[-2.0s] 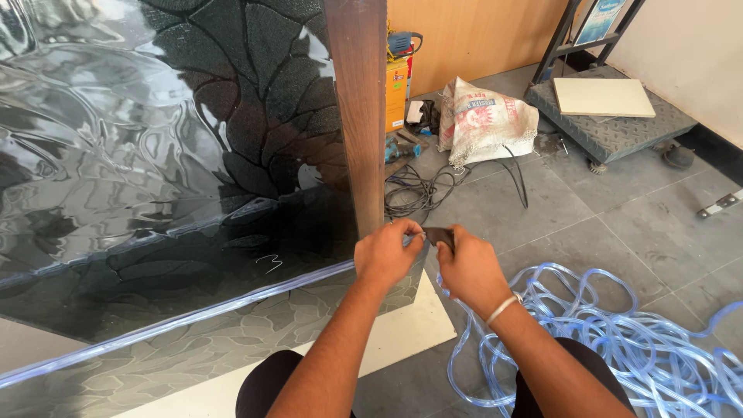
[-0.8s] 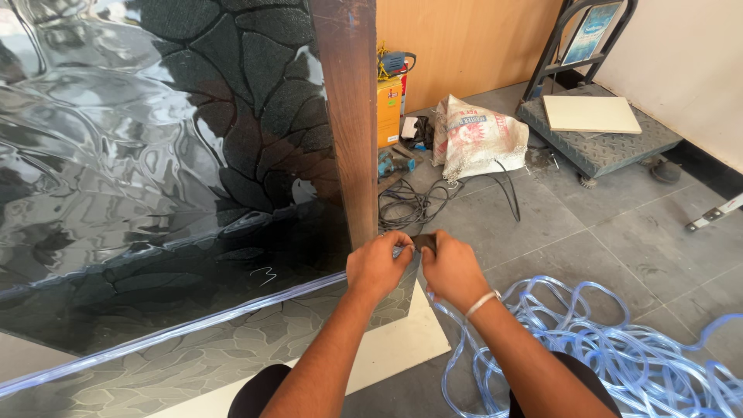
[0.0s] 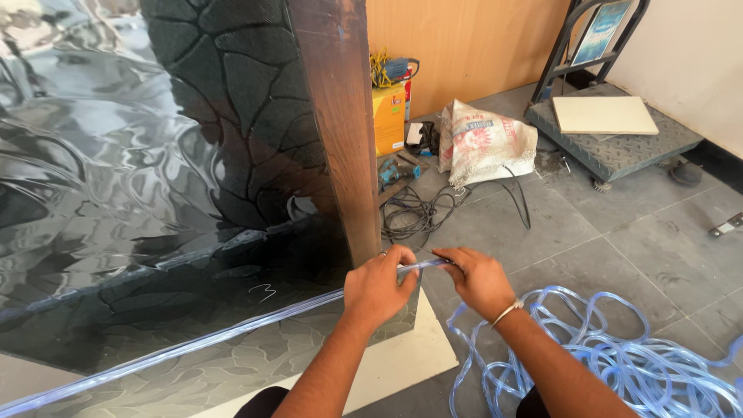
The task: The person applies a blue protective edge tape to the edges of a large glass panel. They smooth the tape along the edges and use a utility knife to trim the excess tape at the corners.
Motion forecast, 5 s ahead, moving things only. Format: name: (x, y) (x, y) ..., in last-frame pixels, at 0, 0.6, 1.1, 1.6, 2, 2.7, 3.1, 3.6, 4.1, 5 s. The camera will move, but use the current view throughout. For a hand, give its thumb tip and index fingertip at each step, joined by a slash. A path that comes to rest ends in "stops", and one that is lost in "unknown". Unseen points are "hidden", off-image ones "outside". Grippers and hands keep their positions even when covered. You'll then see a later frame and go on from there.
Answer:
dark patterned glass panel: (232, 369) (229, 374) (227, 373) (225, 377) (228, 372) (267, 367) (219, 380) (216, 377) (329, 213) outside
long blue edge tape: (425, 265) (424, 262) (427, 266) (425, 272) (426, 271) (355, 290) (316, 304) (324, 310) (471, 73) outside
dark utility knife blade: (450, 262) (451, 260) (451, 265) (440, 277) (439, 287) (425, 287) (426, 292) (448, 280) (716, 21) hidden
left hand: (421, 270)/(413, 254) (407, 286)/(412, 246) (405, 283)/(419, 244) (416, 289)/(414, 252) (423, 264)/(416, 257) (278, 335)/(258, 301) (127, 382)/(94, 373) (87, 397)/(47, 403) outside outside
right hand: (432, 259)/(426, 240) (433, 260)/(430, 245) (429, 264)/(429, 251) (411, 270)/(415, 253) (405, 278)/(411, 254) (392, 289)/(408, 290) (396, 291)/(408, 281) (420, 279)/(424, 272) (674, 65)/(692, 44) unknown

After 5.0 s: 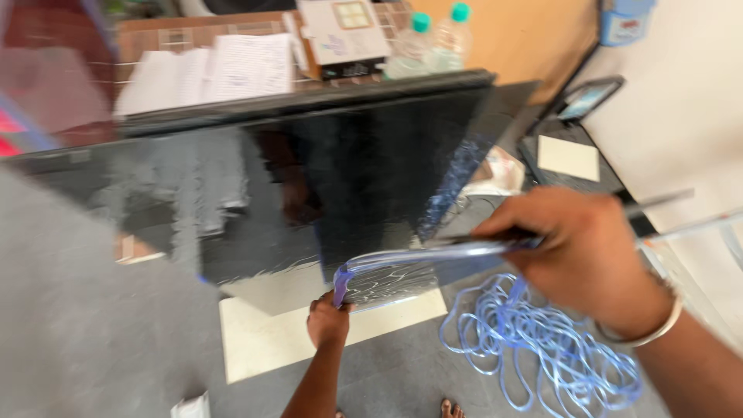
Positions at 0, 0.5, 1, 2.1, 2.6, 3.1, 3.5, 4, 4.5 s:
dark patterned glass panel: (401, 279) (414, 300) (452, 289) (474, 274) (476, 276) (475, 278) (493, 276) (438, 261) (439, 264)
long blue edge tape: (430, 252) (399, 222) (409, 211) (506, 191) (524, 173) (536, 203) (566, 175) (600, 164) (593, 164)
dark utility knife blade: (499, 238) (455, 214) (468, 189) (640, 149) (613, 135) (650, 191) (646, 138) (669, 140) (656, 135)
left hand: (361, 289)/(342, 276) (364, 278)/(341, 202) (352, 256)/(351, 203) (398, 230)/(400, 165) (475, 227)/(462, 172) (464, 222)/(449, 179) (499, 222)/(490, 168) (552, 207)/(536, 158) (562, 208)/(528, 176)
right hand: (494, 247)/(482, 230) (435, 229)/(436, 205) (472, 215)/(460, 178) (623, 159)/(615, 132) (601, 150)/(597, 126) (644, 203)/(632, 200) (637, 157)/(630, 134) (658, 153)/(651, 132) (647, 150)/(637, 129)

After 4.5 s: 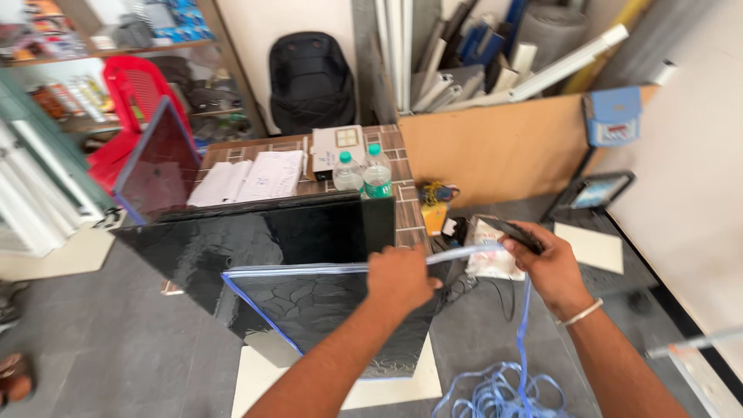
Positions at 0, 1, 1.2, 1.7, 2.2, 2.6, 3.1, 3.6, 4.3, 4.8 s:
dark patterned glass panel: (337, 316) (333, 313) (332, 316) (329, 314) (321, 316) (327, 310) (321, 313) (323, 316) (318, 321) (318, 322)
long blue edge tape: (464, 252) (471, 265) (478, 267) (456, 263) (461, 273) (460, 269) (430, 266) (434, 267) (436, 270) (456, 271)
dark utility knife blade: (513, 233) (512, 258) (517, 262) (523, 251) (451, 294) (447, 291) (454, 272) (451, 263) (456, 262) (484, 248)
left hand: (439, 284)/(417, 258) (452, 289)/(442, 254) (444, 277)/(449, 256) (433, 265)/(433, 255) (434, 272)/(435, 262) (434, 269)/(434, 261) (437, 268)/(436, 259) (439, 268)/(440, 260) (438, 274)/(439, 265) (439, 280)/(436, 270)
right hand: (504, 244)/(502, 228) (504, 266)/(500, 250) (504, 266)/(502, 251) (523, 256)/(516, 259) (445, 301)/(456, 288) (444, 303)/(454, 290) (451, 282)/(460, 282) (451, 277)/(459, 278) (455, 268)/(463, 273) (490, 253)/(483, 246)

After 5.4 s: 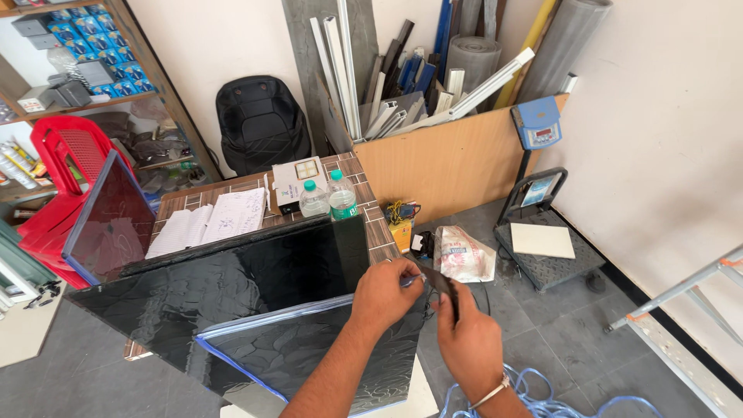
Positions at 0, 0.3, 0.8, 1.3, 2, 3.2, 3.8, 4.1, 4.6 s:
long blue edge tape: (407, 281) (412, 274) (416, 274) (415, 279) (416, 278) (416, 275) (412, 274) (430, 275) (421, 270)
dark utility knife blade: (440, 282) (436, 279) (435, 275) (441, 276) (435, 268) (433, 265) (433, 266) (460, 247) (442, 252)
right hand: (443, 300)/(450, 284) (436, 296)/(449, 281) (436, 293)/(449, 281) (443, 293)/(458, 281) (439, 283)/(454, 273) (435, 278)/(449, 270) (434, 279)/(450, 276) (458, 256)/(455, 253) (429, 281)/(446, 251)

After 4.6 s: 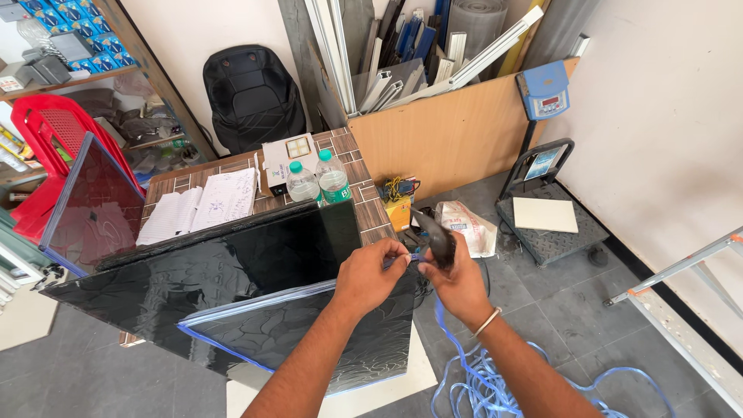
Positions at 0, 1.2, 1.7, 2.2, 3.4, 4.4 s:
dark patterned glass panel: (297, 334) (310, 326) (307, 323) (310, 324) (346, 325) (336, 316)
long blue edge tape: (414, 257) (414, 263) (415, 265) (413, 259) (391, 247) (344, 247)
dark utility knife blade: (437, 237) (434, 256) (431, 255) (429, 254) (441, 219) (453, 206)
left hand: (408, 261)/(404, 255) (406, 282)/(405, 243) (410, 275)/(404, 253) (415, 264)/(406, 254) (322, 259)/(297, 235) (276, 307)/(214, 284)
right hand: (424, 266)/(441, 235) (420, 276)/(435, 257) (412, 280)/(430, 256) (412, 278)/(426, 252) (431, 235)/(438, 222) (444, 217)/(450, 205)

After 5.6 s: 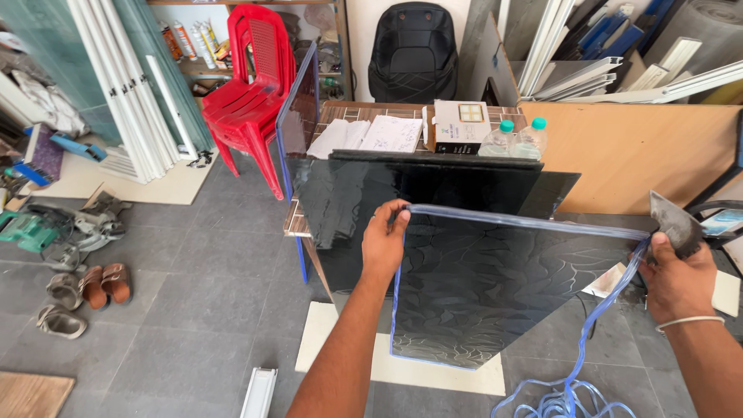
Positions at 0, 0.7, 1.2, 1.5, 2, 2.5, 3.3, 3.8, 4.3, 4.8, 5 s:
dark patterned glass panel: (488, 279) (499, 286) (518, 293) (515, 302) (525, 316) (555, 325) (509, 330) (398, 321) (319, 334) (296, 344) (295, 342)
long blue edge tape: (522, 222) (585, 241) (577, 262) (574, 281) (581, 296) (587, 297) (547, 306) (390, 307) (283, 321) (274, 335) (276, 331)
dark utility knife blade: (676, 223) (637, 274) (590, 307) (570, 322) (570, 333) (634, 332) (607, 343) (459, 327) hidden hidden hidden
left hand: (408, 211)/(407, 204) (529, 256)/(514, 237) (535, 264)/(528, 249) (537, 280)/(531, 264) (543, 292)/(535, 278) (563, 300)/(543, 288) (509, 310)/(489, 303) (332, 312)/(317, 295) (253, 305)/(235, 294) (249, 317)/(236, 308) (251, 322)/(227, 305)
right hand: (655, 233)/(663, 231) (627, 283)/(643, 275) (561, 301)/(573, 284) (538, 315)/(540, 303) (536, 326)/(538, 314) (602, 347)/(611, 338) (582, 347)/(587, 336) (453, 335)/(453, 324) (330, 330)/(329, 325) (308, 338)/(308, 336) (310, 333)/(309, 331)

